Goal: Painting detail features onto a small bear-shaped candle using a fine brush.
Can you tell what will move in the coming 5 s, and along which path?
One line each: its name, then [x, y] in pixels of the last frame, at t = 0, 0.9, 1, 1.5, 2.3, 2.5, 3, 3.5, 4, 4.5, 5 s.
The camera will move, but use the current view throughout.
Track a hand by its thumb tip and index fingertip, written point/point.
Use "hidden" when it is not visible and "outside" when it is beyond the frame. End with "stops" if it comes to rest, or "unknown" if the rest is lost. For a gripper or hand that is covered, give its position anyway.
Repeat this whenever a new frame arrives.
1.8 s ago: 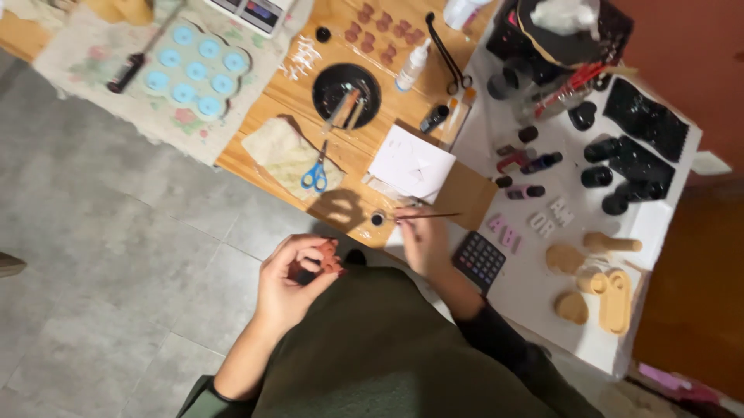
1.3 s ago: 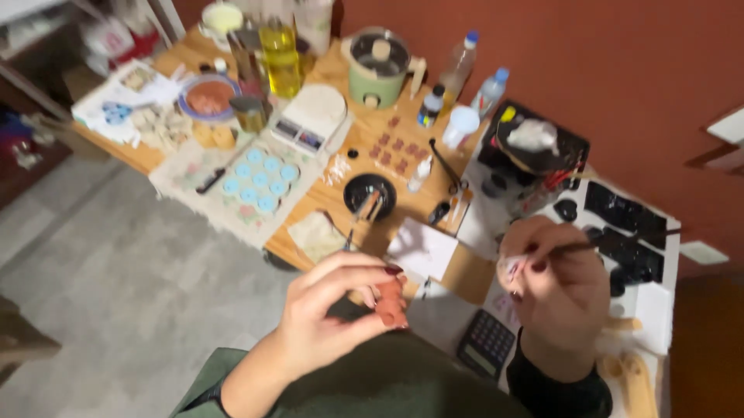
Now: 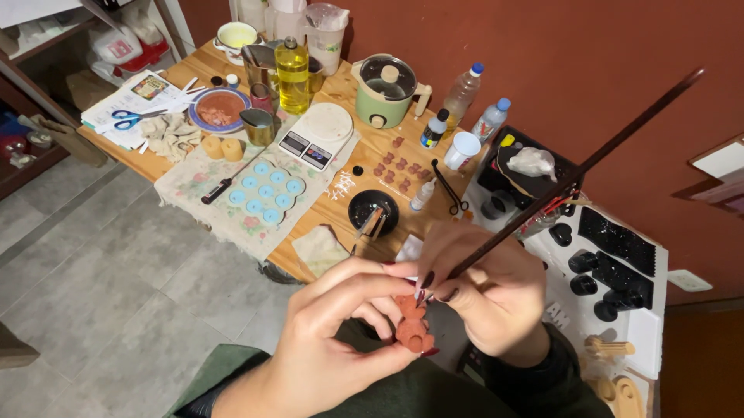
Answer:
fine paintbrush with dark handle: [558, 188] [564, 200] [565, 197] [565, 201] [570, 204] [572, 204] [574, 205] [574, 206] [577, 208] stops
left hand: [415, 339]/[411, 288] [419, 350]/[416, 296] stops
right hand: [438, 289]/[438, 283] [438, 297]/[436, 291] [438, 298]/[436, 292] [435, 302]/[437, 294] stops

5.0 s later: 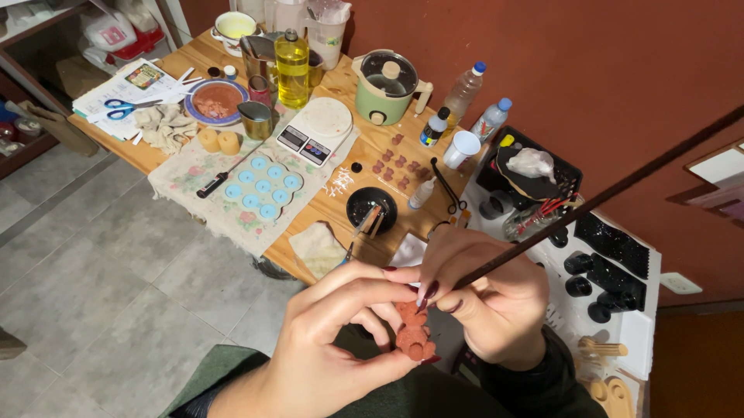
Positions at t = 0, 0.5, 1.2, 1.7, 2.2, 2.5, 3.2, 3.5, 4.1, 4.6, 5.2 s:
fine paintbrush with dark handle: [584, 209] [568, 214] [559, 194] [564, 196] [567, 197] [563, 196] [567, 197] [565, 197] [567, 199] stops
right hand: [432, 299]/[439, 290] [463, 294]/[446, 294] [448, 295]/[439, 290] [447, 297]/[439, 292] [449, 296]/[440, 291] [447, 297]/[439, 292] [449, 299]/[438, 292] [447, 300]/[438, 292] [445, 301]/[436, 293] stops

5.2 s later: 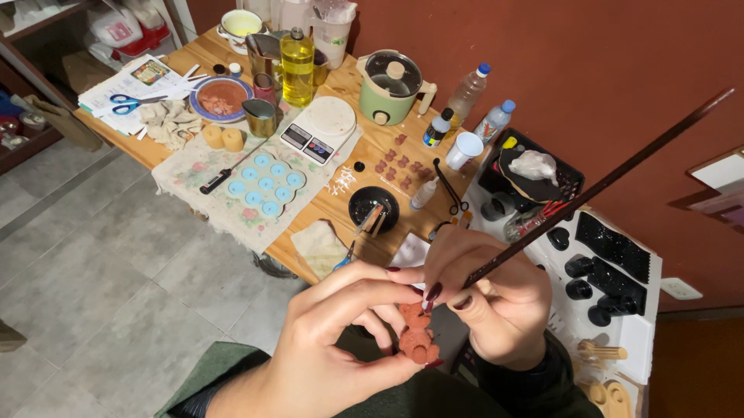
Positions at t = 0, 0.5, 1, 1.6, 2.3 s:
fine paintbrush with dark handle: [578, 202] [580, 203] [580, 203] [576, 204] [561, 328]
right hand: [448, 303]/[441, 291] [451, 304]/[441, 292] [452, 304]/[441, 293] [450, 303]/[440, 295] [496, 343]/[485, 323]

